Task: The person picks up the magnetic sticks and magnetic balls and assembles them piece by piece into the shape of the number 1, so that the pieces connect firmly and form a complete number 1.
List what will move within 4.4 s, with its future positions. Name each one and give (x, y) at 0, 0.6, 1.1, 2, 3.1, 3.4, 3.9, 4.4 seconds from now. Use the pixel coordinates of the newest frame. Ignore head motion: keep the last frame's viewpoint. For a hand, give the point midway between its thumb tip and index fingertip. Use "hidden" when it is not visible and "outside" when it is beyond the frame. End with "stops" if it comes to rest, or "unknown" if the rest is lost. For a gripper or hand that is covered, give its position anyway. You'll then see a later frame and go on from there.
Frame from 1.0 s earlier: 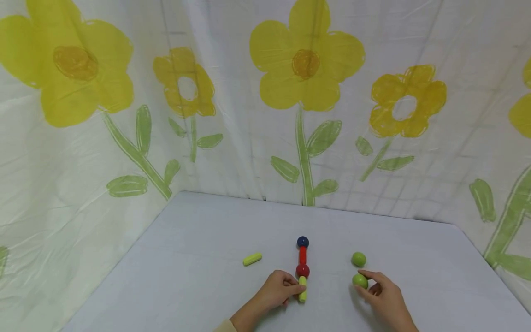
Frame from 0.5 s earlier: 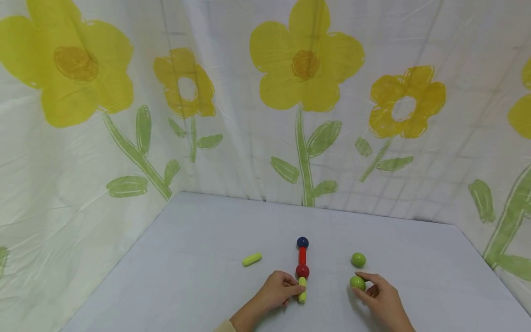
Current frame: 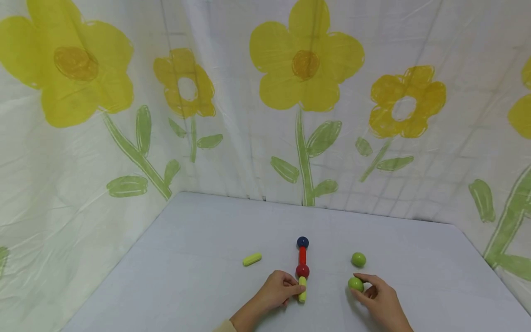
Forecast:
green magnetic ball: (356, 285) (346, 291) (340, 295) (321, 305) (305, 308) stops
left hand: (300, 290) (299, 290) (299, 291) (300, 290) (301, 288) (301, 288) (301, 288) (288, 276)
right hand: (349, 284) (342, 291) (334, 296) (314, 305) (298, 308) stops

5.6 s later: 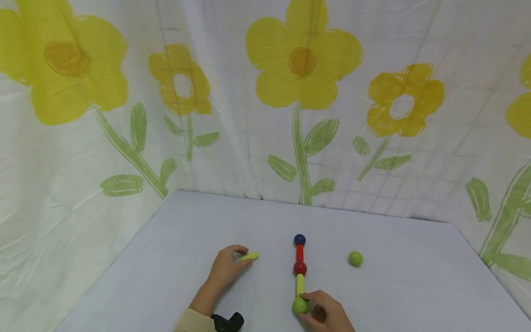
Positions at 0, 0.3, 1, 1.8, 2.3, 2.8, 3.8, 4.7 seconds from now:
green magnetic ball: (300, 306) (300, 305) (300, 305) (299, 302) (300, 295) (300, 288) (302, 279) (301, 277)
yellow-green magnetic stick: (249, 257) (249, 258) (249, 257) (252, 257) (252, 258) (256, 261) (279, 285) (290, 291)
blue, red and yellow magnetic chain: (300, 267) (300, 267) (300, 267) (299, 265) (300, 259) (300, 253) (302, 247) (301, 246)
left hand: (247, 256) (248, 258) (247, 259) (249, 257) (250, 258) (254, 259) (278, 282) (289, 290)
right hand: (295, 307) (294, 307) (294, 307) (294, 303) (295, 296) (296, 289) (298, 280) (297, 278)

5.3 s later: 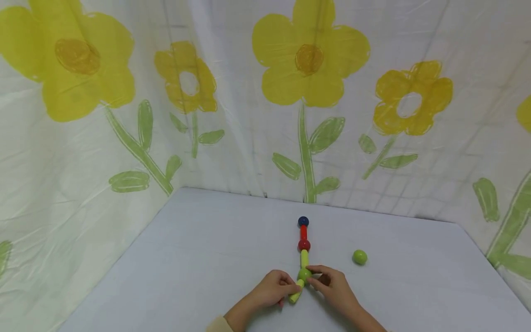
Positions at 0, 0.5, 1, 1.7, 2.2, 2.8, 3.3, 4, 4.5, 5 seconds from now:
right hand: (302, 274) (302, 275) (302, 275) (313, 266) (339, 252) (356, 248) (357, 253) (358, 256) (356, 258) (354, 261)

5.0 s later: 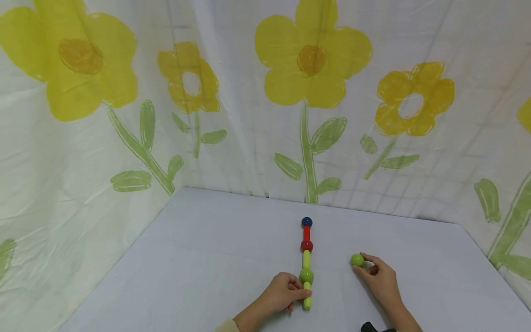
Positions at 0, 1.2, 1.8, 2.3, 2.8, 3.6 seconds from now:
green magnetic ball: (357, 261) (348, 281) (338, 296) (331, 300) (319, 312) (307, 317)
right hand: (355, 262) (344, 282) (334, 296) (325, 300) (314, 311) (303, 315)

